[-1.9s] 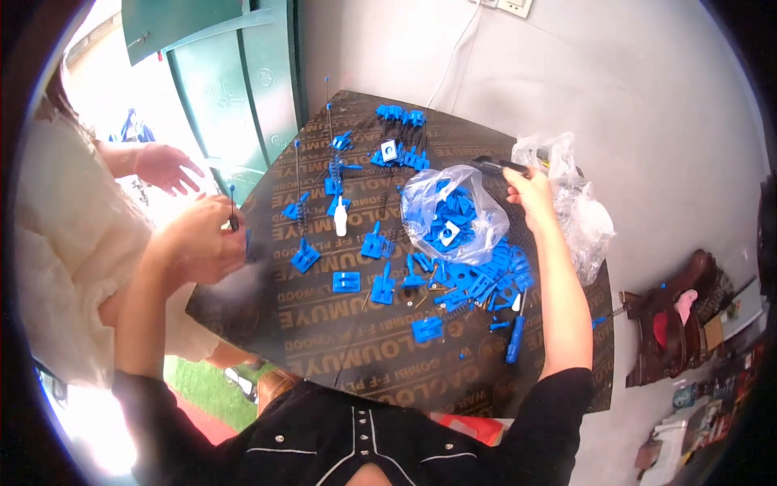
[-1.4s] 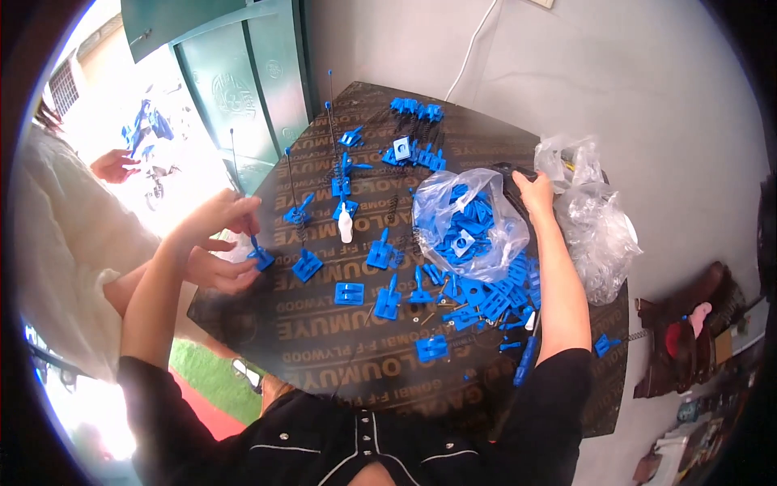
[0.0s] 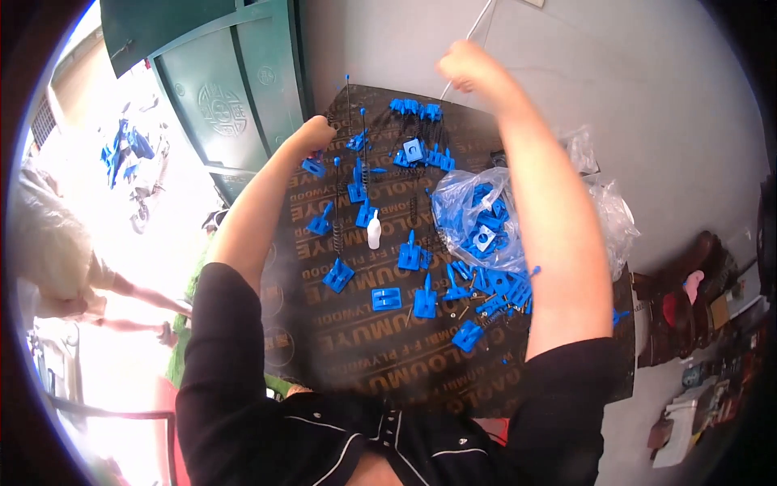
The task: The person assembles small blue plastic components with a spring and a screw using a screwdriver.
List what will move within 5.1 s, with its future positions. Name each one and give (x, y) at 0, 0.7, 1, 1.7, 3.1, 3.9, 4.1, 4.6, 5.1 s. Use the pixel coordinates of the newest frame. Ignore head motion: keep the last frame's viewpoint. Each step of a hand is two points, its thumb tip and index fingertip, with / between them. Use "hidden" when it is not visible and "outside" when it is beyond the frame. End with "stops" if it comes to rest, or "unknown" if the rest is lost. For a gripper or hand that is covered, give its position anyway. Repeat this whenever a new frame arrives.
bundle of blue spring assemblies: (420, 134) (420, 134) (420, 134) (407, 136) (357, 190) (354, 211) stops
blue bracket with spring rod: (313, 165) (344, 162) (348, 157) hidden hidden hidden hidden hidden hidden
blue bracket with spring rod: (319, 224) (319, 224) (319, 224) (319, 224) (319, 224) (319, 224) (319, 224) (319, 224) (297, 291)
left hand: (334, 133)/(326, 143) (365, 129)/(357, 135) (372, 123)/(362, 128) (388, 145)/(387, 133) (342, 213)/(345, 202) (330, 234)/(332, 226) (308, 245)/(316, 236) (298, 319)/(309, 289) (292, 298)/(296, 289)
right hand: (440, 68)/(449, 77) (470, 143)/(467, 140) (427, 138)/(435, 132) (415, 147)/(432, 133) (398, 202)/(377, 175) (388, 221)/(377, 189) (404, 203)/(393, 180) (516, 274)/(501, 256) (501, 335)/(494, 320)

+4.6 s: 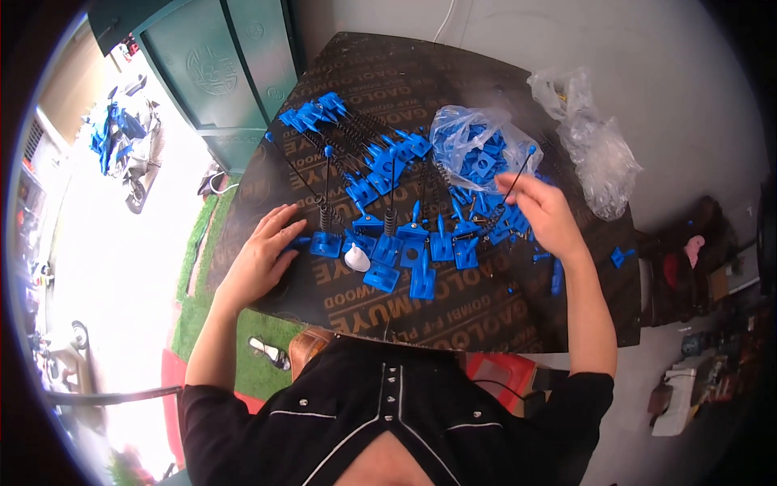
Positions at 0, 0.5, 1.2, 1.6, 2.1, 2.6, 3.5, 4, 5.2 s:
blue bracket with spring rod: (297, 242) (287, 229) (284, 217) (269, 215) (282, 219) (323, 199) (329, 201) stops
blue bracket with spring rod: (465, 253) (465, 253) (465, 253) (465, 253) (465, 253) (465, 253) (465, 255) (473, 264) (419, 162)
pair of blue brackets with spring rods: (340, 244) (340, 244) (340, 244) (340, 244) (340, 244) (340, 244) (337, 243) (336, 245) (312, 233)
left hand: (293, 255)/(303, 222) (285, 232)/(289, 223) (282, 227)/(284, 224) (271, 220)/(275, 226) (280, 194)/(284, 213) (313, 182)/(308, 201) (352, 239)/(348, 212) (325, 218)/(335, 217) (290, 192)/(296, 198)
right hand: (517, 197)/(500, 180) (505, 261)/(497, 245) (492, 282)/(481, 264) (492, 287)/(485, 271) (483, 295)/(476, 278) (485, 300)/(477, 282) (473, 240)/(478, 234) (484, 232)/(485, 239) (399, 144)/(408, 141)

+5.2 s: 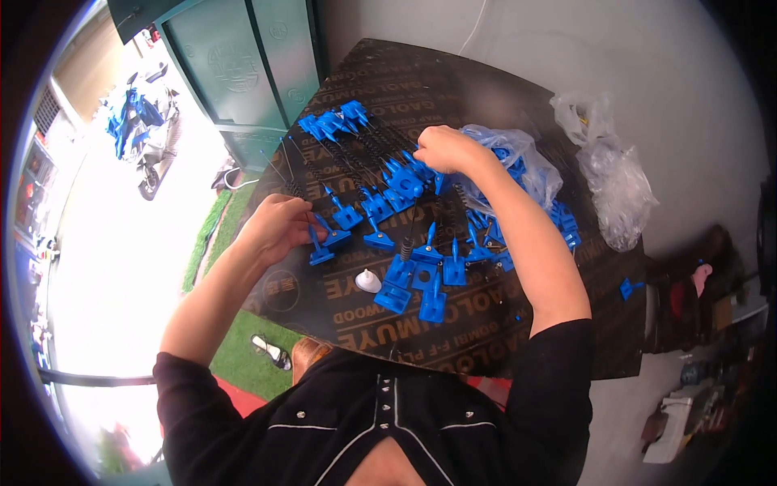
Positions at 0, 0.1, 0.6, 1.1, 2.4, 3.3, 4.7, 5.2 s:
small bunch of blue spring brackets: (441, 277) (441, 277) (441, 277) (464, 278) (476, 281) (477, 274) (400, 196) (400, 202)
left hand: (307, 201)/(313, 208) (308, 204)/(315, 207) (307, 216)/(306, 203) (309, 229)/(303, 194) (423, 168)/(433, 162) (383, 154)/(390, 149) (317, 155)/(317, 143) (302, 142)/(306, 133)
right hand: (420, 160)/(429, 158) (427, 160)/(433, 159) (434, 215)/(466, 208) (447, 219)/(478, 195) (462, 215)/(474, 191) (471, 207)/(466, 168) (365, 161)/(370, 152) (443, 182)/(435, 167)

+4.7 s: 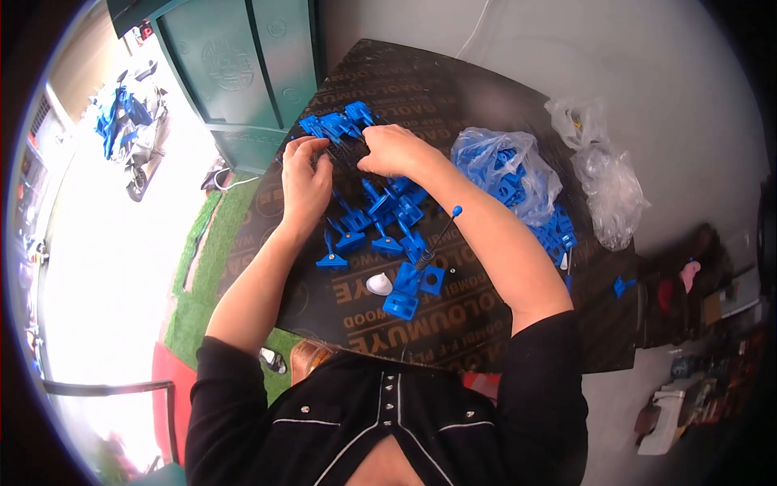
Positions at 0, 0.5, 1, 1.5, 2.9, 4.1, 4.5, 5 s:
white glue bottle: (379, 284) (379, 284) (379, 284) (379, 284) (379, 284) (375, 274) (372, 266) (369, 262)
blue hinged bracket with spring rod: (418, 278) (418, 278) (418, 278) (418, 278) (418, 278) (408, 278) (431, 273) (449, 282)
left hand: (323, 155)/(323, 143) (308, 142)/(312, 132) (333, 246)/(336, 238) (356, 293)/(360, 280) (345, 305)/(352, 302) (374, 282)/(367, 265) (372, 277)/(361, 261) (368, 272)/(355, 260)
right hand: (370, 162)/(374, 153) (453, 186)/(444, 170) (414, 323)/(420, 303) (410, 327)/(407, 305) (501, 287)/(504, 258) (413, 259)/(417, 258) (455, 252)/(451, 250) (467, 263)/(475, 267)

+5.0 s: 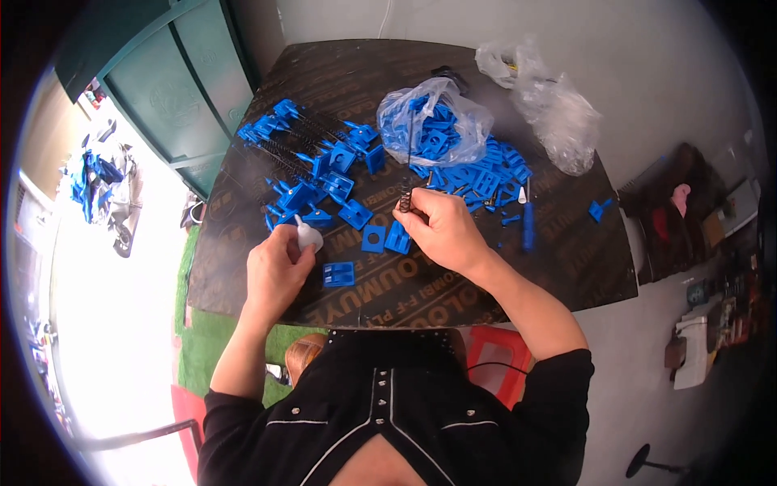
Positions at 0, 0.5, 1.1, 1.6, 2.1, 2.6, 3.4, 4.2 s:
white glue bottle: (308, 237) (348, 268) (453, 290) (474, 270) (468, 275) (469, 277) (468, 275) hidden
empty clear plastic bag: (559, 122) (559, 122) (559, 122) (548, 117) (581, 65) (570, 81) (522, 53) (505, 13)
white paper roll: hidden hidden (578, 112) (578, 112) (578, 112) (564, 120) (520, 95) (522, 83)
left hand: (313, 249)/(298, 240) (345, 282)/(327, 274) (446, 304)/(441, 285) (470, 286)/(462, 269) (462, 291)/(458, 272) stops
right hand: (400, 214)/(411, 216) (376, 226)/(396, 226) (545, 152)/(571, 126) (559, 148)/(576, 124) (595, 105)/(600, 98) (564, 111)/(594, 108) (520, 83)/(550, 73) (524, 35)/(539, 19)

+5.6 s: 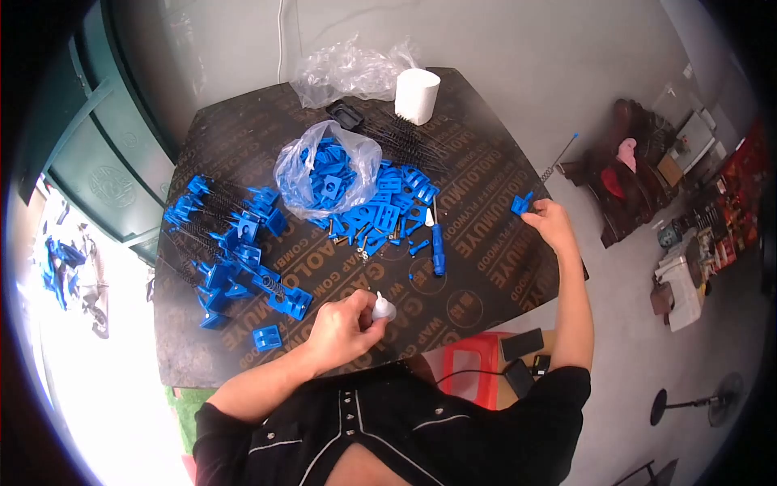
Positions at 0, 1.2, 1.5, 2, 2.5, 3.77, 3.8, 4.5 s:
white glue bottle: (382, 309) (379, 306) (374, 297) (378, 293) (392, 286) (508, 225) (507, 224) (489, 236)
blue bracket with spring rod: (522, 204) (472, 152) stops
left hand: (381, 323)/(373, 308) (379, 321)/(370, 304) (375, 313)/(364, 298) (378, 309)/(366, 297) (357, 324)/(349, 305) (272, 338)/(275, 332) (267, 338)/(269, 331) (260, 344)/(252, 332)
right hand: (524, 214)/(533, 207) (470, 156)/(479, 154) (463, 204)/(468, 193) (392, 314)/(384, 287) (390, 305)/(394, 288) (500, 232)/(510, 235) (501, 233)/(511, 235) (491, 247)/(494, 235)

